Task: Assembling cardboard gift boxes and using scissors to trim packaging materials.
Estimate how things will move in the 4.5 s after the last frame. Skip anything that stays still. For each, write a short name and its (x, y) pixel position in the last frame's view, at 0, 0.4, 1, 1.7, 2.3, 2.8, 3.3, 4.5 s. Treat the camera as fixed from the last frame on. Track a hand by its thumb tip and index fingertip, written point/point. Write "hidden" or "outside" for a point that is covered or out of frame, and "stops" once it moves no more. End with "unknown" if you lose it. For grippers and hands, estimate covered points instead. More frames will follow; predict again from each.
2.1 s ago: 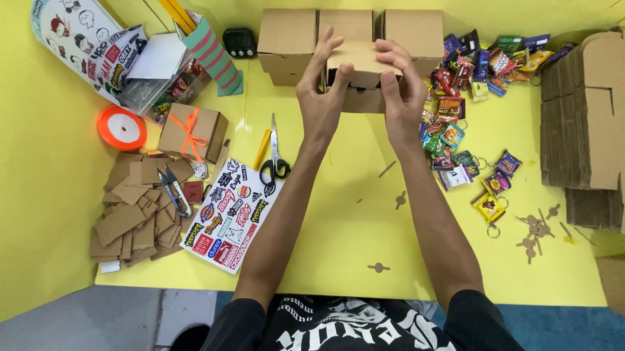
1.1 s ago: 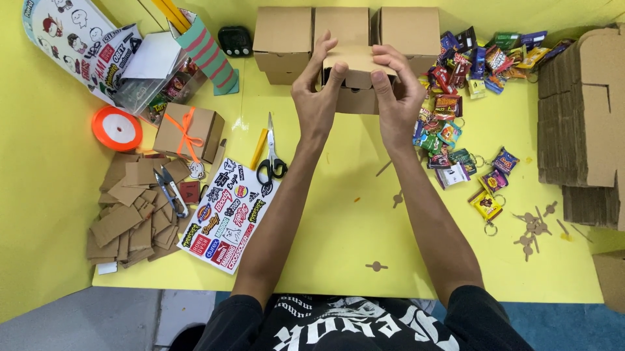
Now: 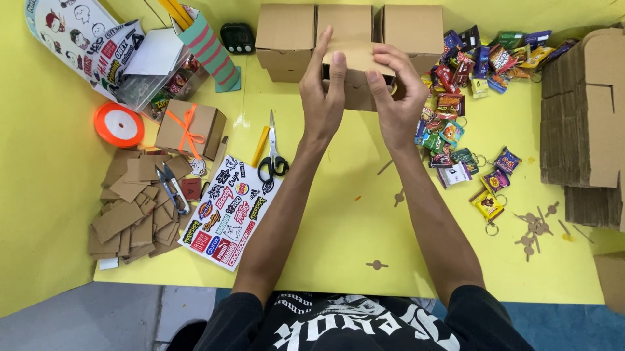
closed cardboard box: (358, 72) (359, 66) (341, 70) (243, 43) (242, 48) (248, 77) stops
foldable cardboard box blank: (604, 105) (604, 105) (604, 105) (604, 105) (604, 105) (604, 105) (604, 105) (449, 49)
left hand: (340, 56)/(331, 28) (342, 75)/(335, 20) (346, 73)/(331, 23) (281, 22)/outside (275, 20)/outside (274, 13)/(227, 4) (321, 47)/(327, 39) (416, 69)/(397, 51)
right hand: (369, 69)/(371, 57) (378, 85)/(384, 38) (357, 81)/(412, 22) (285, 33)/(296, 0) (279, 28)/(302, 3) (308, 25)/outside (352, 37)/(348, 44) (393, 29)/(386, 29)

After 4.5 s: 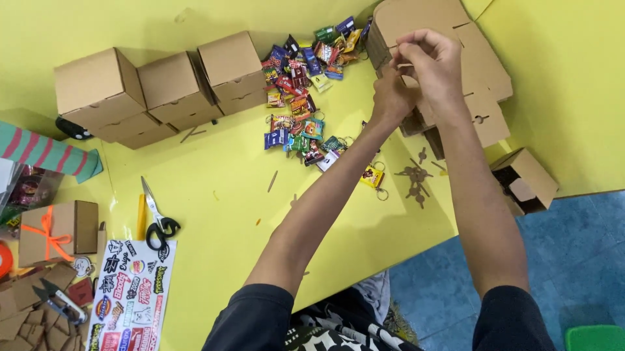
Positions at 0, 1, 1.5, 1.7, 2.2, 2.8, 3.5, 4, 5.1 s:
foldable cardboard box blank: (454, 68) (376, 103) (356, 118) (353, 129) (362, 128) (428, 93) (391, 103) (458, 94) (381, 116)
left hand: (422, 85)/(404, 69) (332, 96)/(321, 55) (323, 119)/(318, 100) (327, 121)/(317, 98) (334, 137)/(327, 110) (290, 70)/(242, 64) (279, 77)/(251, 66) (305, 72)/(257, 61) (320, 115)/(340, 84)
right hand: (402, 47)/(396, 46) (426, 62)/(445, 39) (396, 102)/(430, 64) (387, 120)/(393, 97) (385, 126)/(419, 114) (442, 95)/(471, 72) (411, 109)/(431, 86) (473, 88)/(488, 74) (407, 115)/(424, 91)

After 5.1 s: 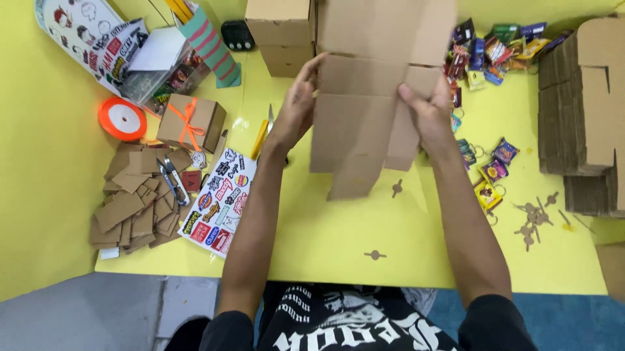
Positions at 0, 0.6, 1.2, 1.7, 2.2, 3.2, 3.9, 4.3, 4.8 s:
foldable cardboard box blank: (371, 88) (357, 103) (356, 109) (356, 110) (357, 110) (346, 101) (354, 113) (365, 114) (379, 116)
left hand: (306, 88)/(328, 57) (327, 96)/(319, 74) (301, 90)/(323, 104) (332, 114)/(313, 72) (331, 111)/(331, 74) (306, 104)/(298, 56) (327, 98)/(311, 72) (321, 116)/(318, 85) (342, 174)/(327, 91)
right hand: (400, 87)/(417, 61) (388, 100)/(398, 85) (409, 104)/(391, 109) (396, 125)/(413, 91) (384, 115)/(404, 77) (370, 131)/(408, 74) (382, 132)/(397, 90) (403, 130)/(415, 84) (438, 115)/(428, 79)

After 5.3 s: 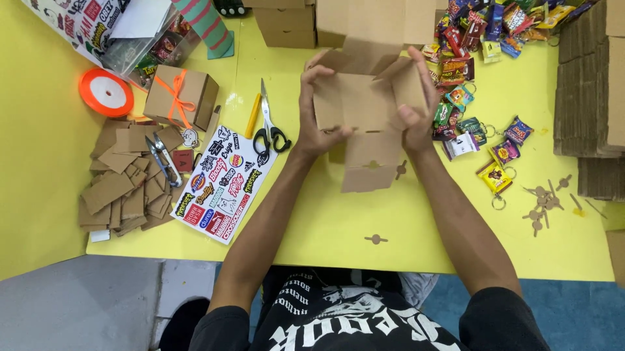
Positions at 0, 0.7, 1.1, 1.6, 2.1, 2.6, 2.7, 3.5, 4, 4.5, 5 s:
foldable cardboard box blank: (369, 90) (354, 68) (348, 62) (354, 52) (359, 52) (356, 49) (358, 45) (353, 48) (365, 38) (370, 48) (366, 57)
left hand: (352, 129)/(332, 74) (347, 62)/(310, 2) (333, 52)/outside (331, 62)/(334, 15) (336, 52)/outside (329, 30)/outside (332, 33)/outside (316, 38)/(325, 20) (335, 52)/(346, 31) (350, 66)/(319, 25) (351, 77)/(342, 39)
right hand: (400, 107)/(412, 52) (402, 82)/(396, 28) (348, 118)/(394, 18) (364, 97)/(392, 14) (408, 72)/(398, 8) (398, 113)/(396, 10) (404, 89)/(392, 7) (396, 74)/(372, 29) (396, 76)/(384, 33) (381, 90)/(425, 27) (384, 88)/(415, 65)

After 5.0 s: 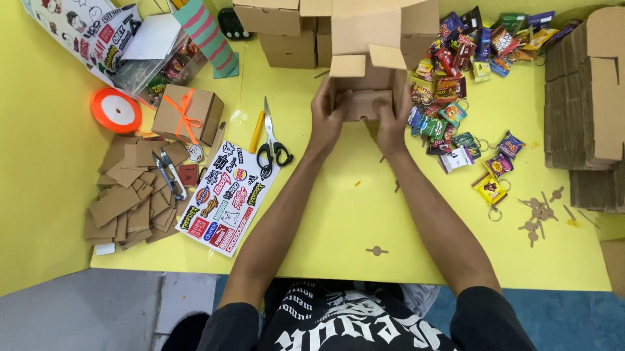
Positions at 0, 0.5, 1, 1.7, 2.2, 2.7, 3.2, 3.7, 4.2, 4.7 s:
foldable cardboard box blank: (365, 76) (358, 77) (357, 80) (353, 82) (370, 83) (362, 85) (357, 85) (349, 88) stops
black-handled scissors: (270, 138) (270, 138) (270, 138) (270, 138) (270, 138) (270, 138) (270, 138) (270, 138) (267, 139) (270, 126)
folded yellow paper strip: (257, 132) (257, 132) (257, 132) (257, 132) (257, 132) (257, 132) (257, 132) (255, 134) (254, 136) (246, 114)
left hand: (351, 95)/(343, 61) (352, 103)/(343, 74) (351, 109)/(339, 76) (347, 96)/(324, 64) (340, 89)/(338, 61) (331, 68)/(340, 70) (335, 68)/(323, 66) (292, 69)/(293, 64) (266, 122)/(258, 123) (254, 101)/(257, 100)
right hand: (383, 105)/(411, 83) (373, 109)/(373, 75) (372, 102)/(370, 96) (374, 103)/(372, 58) (398, 69)/(400, 80) (383, 69)/(389, 63) (374, 73)/(383, 72) (389, 67)/(430, 35) (263, 140)/(287, 142) (274, 146)/(285, 138)

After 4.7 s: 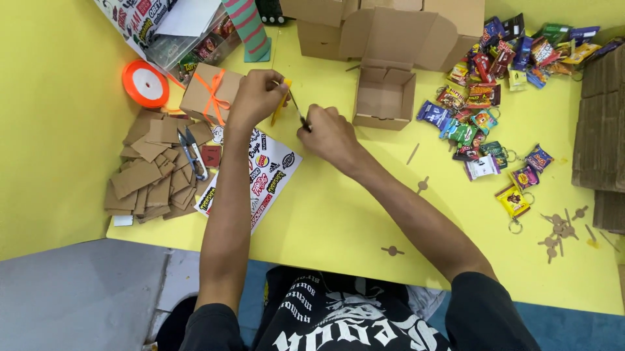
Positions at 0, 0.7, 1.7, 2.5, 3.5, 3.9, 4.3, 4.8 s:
black-handled scissors: (300, 113) (333, 78) (368, 90) (370, 92) (378, 109) (379, 106) stops
folded yellow paper strip: (281, 98) (317, 70) (345, 88) (356, 85) (375, 92) (365, 87) stops
left hand: (286, 86)/(288, 86) (334, 66)/(321, 83) (365, 87)/(361, 101) (370, 84)/(372, 81) (378, 91)/(369, 110) (378, 90)/(368, 100) (378, 93)/(363, 106) (379, 89)/(361, 102)
right hand: (300, 134)/(312, 128) (355, 82)/(346, 101) (369, 92)/(357, 105) (367, 117)/(352, 94) (369, 140)/(360, 125) (371, 135)/(362, 124) (373, 141)/(354, 123) (371, 120)/(374, 127)

